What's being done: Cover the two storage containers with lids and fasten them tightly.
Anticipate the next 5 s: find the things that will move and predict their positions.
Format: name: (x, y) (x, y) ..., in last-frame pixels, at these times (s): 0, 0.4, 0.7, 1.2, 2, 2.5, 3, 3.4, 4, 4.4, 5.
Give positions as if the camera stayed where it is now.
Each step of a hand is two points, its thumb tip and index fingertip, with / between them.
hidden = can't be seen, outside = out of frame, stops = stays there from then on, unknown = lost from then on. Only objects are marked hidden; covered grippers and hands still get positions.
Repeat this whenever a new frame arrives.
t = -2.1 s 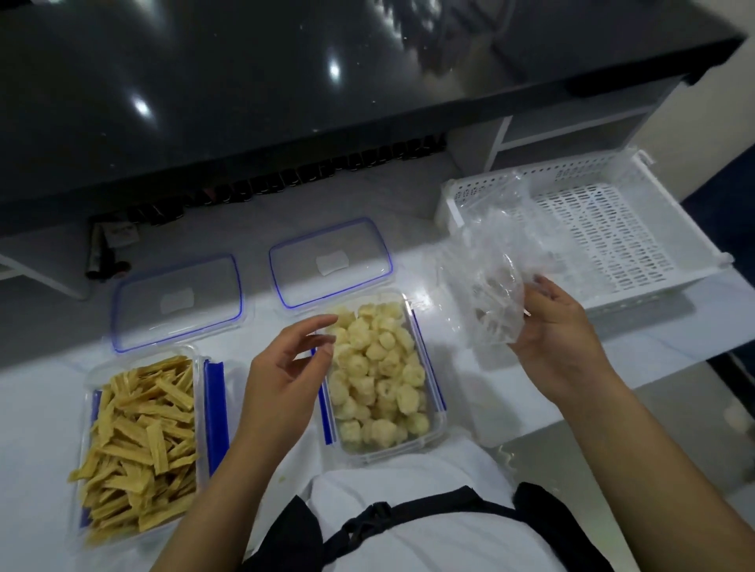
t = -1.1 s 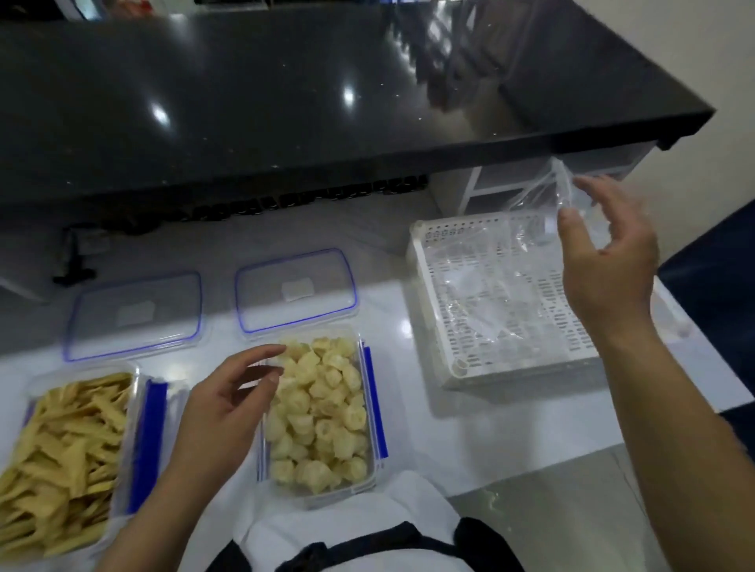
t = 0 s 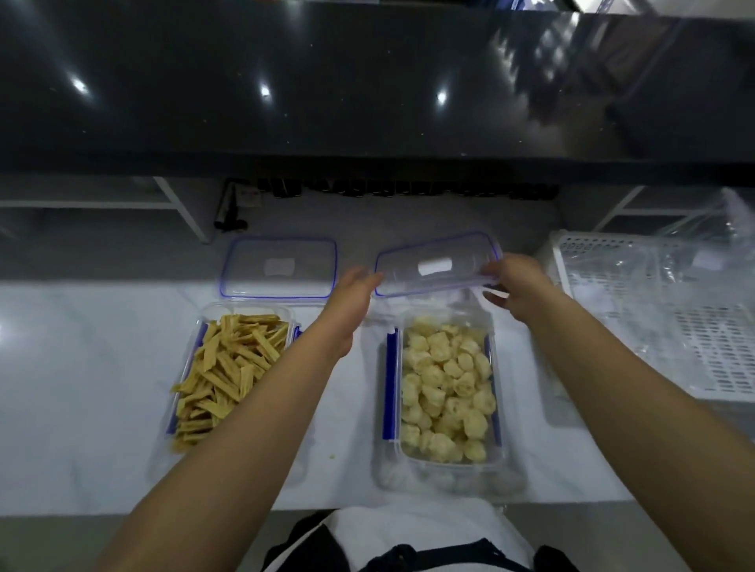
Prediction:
clear blue-rimmed lid: (435, 265) (468, 307) (471, 365) (450, 384) (438, 381) (438, 381) (438, 381) (438, 381) (444, 384) (450, 355) (450, 379)
clear blue-rimmed lid: (280, 268) (280, 268) (280, 268) (280, 268) (278, 266) (271, 285) (233, 375) (220, 379) stops
left hand: (381, 275)/(369, 270) (390, 241)/(404, 256) (450, 283)/(456, 294) (416, 321)/(418, 303) (229, 256)/(219, 250) (211, 229)/(239, 235) (195, 335)/(187, 295) (186, 338)/(170, 301) (405, 389)/(405, 349) (425, 358)/(401, 317) (421, 380)/(403, 336)
right hand: (482, 271)/(482, 263) (515, 359)/(508, 317) (503, 454)/(483, 393) (469, 457)/(462, 423) (320, 269)/(329, 269) (241, 313)/(224, 273) (206, 468)/(195, 425) (220, 437)/(228, 383) (474, 393)/(499, 359) (474, 358)/(495, 324) (473, 386)/(495, 344)

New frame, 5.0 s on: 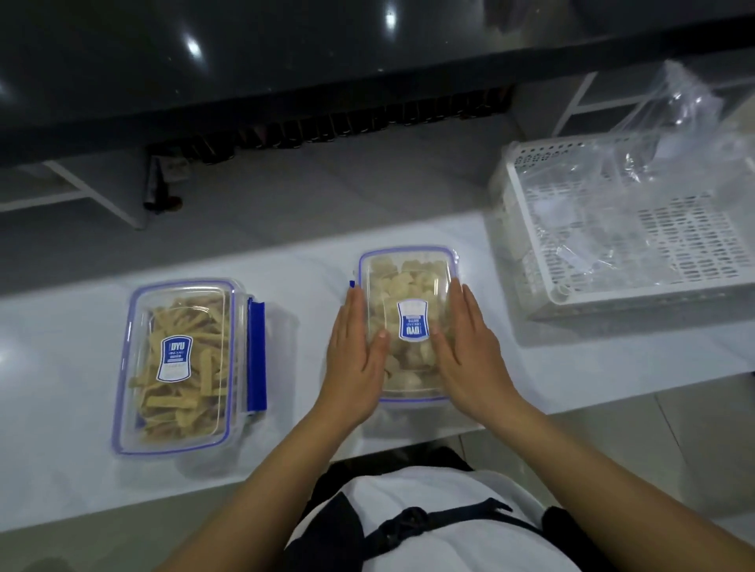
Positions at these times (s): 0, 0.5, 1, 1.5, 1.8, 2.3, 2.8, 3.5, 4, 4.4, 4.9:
clear container of ball-shaped food: (412, 330) (412, 327) (413, 323) (414, 323) (417, 309) stops
clear container of yellow food sticks: (185, 370) (185, 370) (185, 370) (185, 370) (185, 370) (185, 370) (212, 365) (242, 354) (250, 359) (250, 361) (239, 361)
clear blue-rimmed lid: (412, 322) (413, 319) (414, 315) (414, 314) (416, 300) stops
clear blue-rimmed lid: (176, 363) (176, 363) (176, 363) (176, 363) (176, 363) (176, 363) (203, 358) (234, 347) (241, 354) (243, 355) (231, 355)
left hand: (381, 328)/(358, 287) (374, 325)/(367, 288) (373, 320)/(358, 300) (374, 314)/(370, 299) (377, 303)/(371, 289) (136, 326)/(126, 293) (152, 391)/(154, 366) (176, 382)/(163, 345) (180, 386)/(168, 352) (174, 387)/(159, 354) (158, 377)/(143, 347)
right hand: (436, 325)/(454, 277) (453, 300)/(449, 277) (448, 306)/(460, 297) (448, 299)/(457, 293) (449, 285)/(456, 278) (306, 365)/(300, 307) (160, 413)/(174, 334) (172, 414)/(186, 331) (173, 416)/(196, 337) (172, 410)/(193, 337) (181, 410)/(192, 357)

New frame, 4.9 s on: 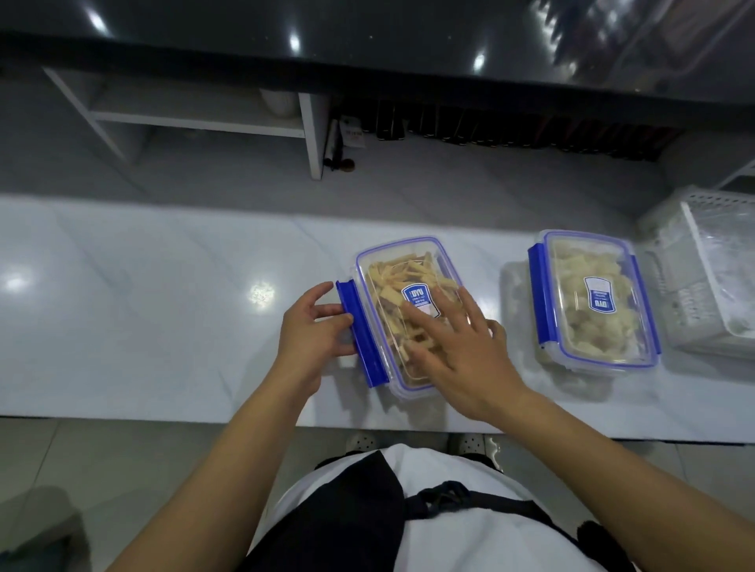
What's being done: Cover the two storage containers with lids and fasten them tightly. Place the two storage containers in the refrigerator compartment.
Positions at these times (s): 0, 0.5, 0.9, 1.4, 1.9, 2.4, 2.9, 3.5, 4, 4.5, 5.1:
clear container of ball-shaped food: (592, 305) (592, 305) (592, 305) (592, 305) (592, 305) (592, 305) (586, 308) outside outside outside outside
clear container of yellow food sticks: (415, 317) (418, 319) (415, 314) (415, 306) (413, 300) (409, 289) (409, 289) (409, 289) hidden hidden hidden
clear blue-rimmed lid: (598, 297) (598, 297) (598, 297) (598, 297) (598, 297) (598, 297) (597, 299) outside outside outside outside
clear blue-rimmed lid: (419, 308) (420, 310) (415, 304) (415, 296) (415, 290) (413, 283) (413, 283) (413, 283) hidden hidden hidden
left hand: (355, 311)/(336, 281) (389, 320)/(354, 279) (380, 309)/(355, 265) (383, 292)/(362, 258) (384, 314)/(384, 281) (480, 298)/(490, 267) (571, 312)/(558, 299) outside outside outside outside
right hand: (407, 340)/(404, 298) (444, 314)/(451, 300) (449, 300)/(458, 290) (452, 294)/(459, 287) (470, 331)/(464, 302) (639, 341)/(645, 324) (635, 322)/(631, 314) outside outside outside outside

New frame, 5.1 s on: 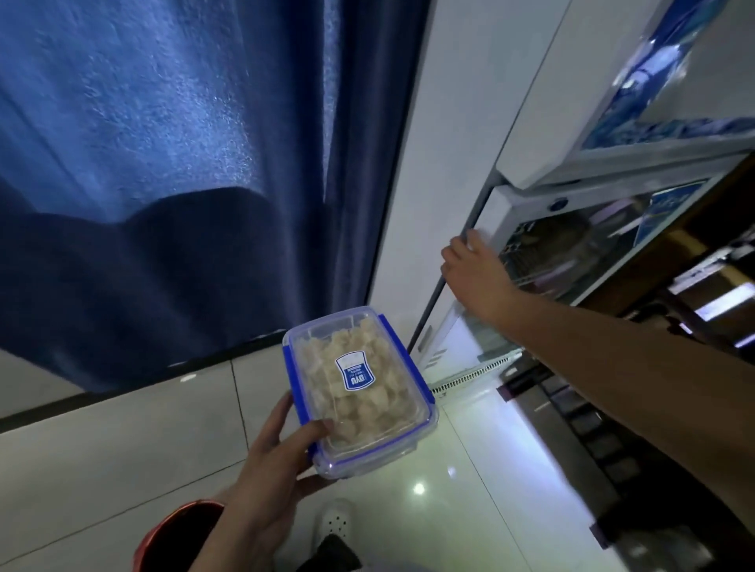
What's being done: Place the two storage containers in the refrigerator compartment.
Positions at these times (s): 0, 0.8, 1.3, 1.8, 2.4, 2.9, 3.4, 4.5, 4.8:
clear container of ball-shaped food: (359, 395) (513, 446) (642, 554) (658, 462) (615, 343) (601, 274) (549, 236) (549, 235) (572, 232)
clear blue-rimmed lid: (356, 380) (520, 428) (650, 535) (668, 446) (622, 331) (605, 263) (551, 227) (552, 227) (570, 225)
glass refrigerator door: (566, 254) (684, 354) outside outside (728, 238) stops
left hand: (334, 429)/(311, 384) (470, 451)/(466, 406) (596, 559)/(577, 504) (615, 465)/(607, 437) (583, 350)/(572, 331) (576, 293)/(553, 279) (529, 266)/(515, 256) (537, 270)/(518, 254) (566, 299)/(533, 268)
right hand: (464, 274)/(458, 261) (653, 494)/(666, 436) outside outside outside (623, 299)/(610, 298) (562, 258)/(553, 243) (561, 264)/(549, 255) (578, 294)/(559, 266)

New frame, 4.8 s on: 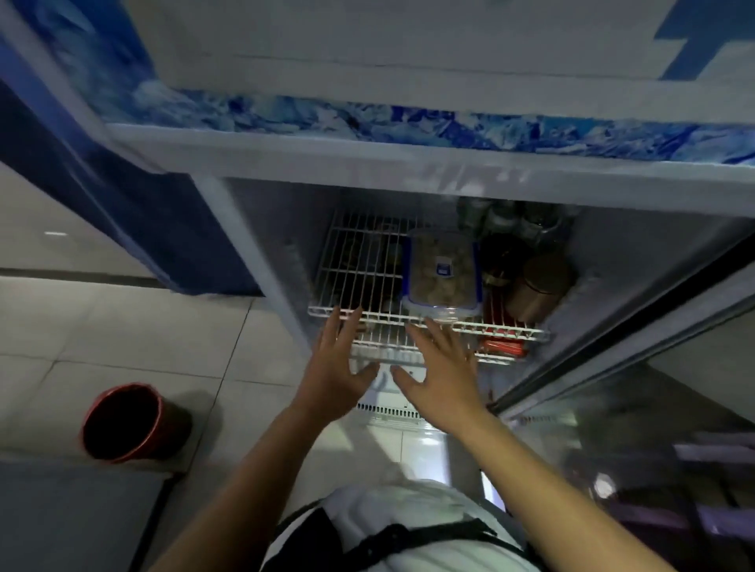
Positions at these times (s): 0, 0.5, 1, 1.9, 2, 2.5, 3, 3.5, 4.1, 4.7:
clear container of yellow food sticks: hidden hidden hidden hidden hidden hidden outside outside outside (271, 433)
clear blue-rimmed lid: hidden hidden hidden hidden hidden hidden hidden outside outside (265, 422)
left hand: (384, 361)/(365, 303) outside outside unknown
right hand: (394, 361)/(409, 317) outside/(66, 545) outside unknown

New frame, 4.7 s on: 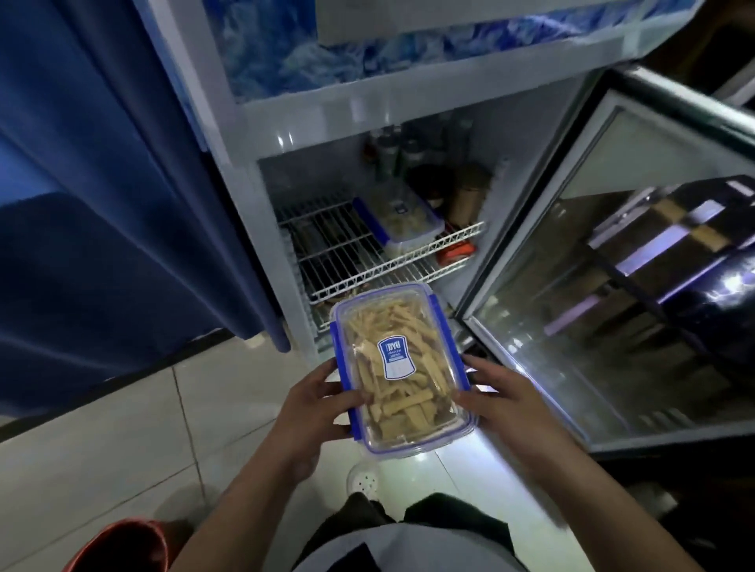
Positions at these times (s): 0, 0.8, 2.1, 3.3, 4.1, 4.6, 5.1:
clear container of yellow food sticks: (400, 372) (356, 265) (333, 245) (333, 245) (333, 245) (333, 245) hidden
clear blue-rimmed lid: (398, 361) (354, 254) (331, 232) (331, 232) (331, 232) (331, 232) hidden
glass refrigerator door: (637, 271) (637, 271) (637, 271) (660, 297) (605, 324) (483, 276) (453, 243)
left hand: (372, 394)/(360, 356) (360, 291)/(343, 273) (386, 325)/(366, 278) outside outside/(745, 427) (427, 404)/(380, 348) (355, 293)/(293, 259)
right hand: (450, 392)/(448, 356) (386, 287)/(378, 253) (428, 318)/(425, 284) outside outside (457, 381)/(437, 302) (416, 285)/(423, 218)

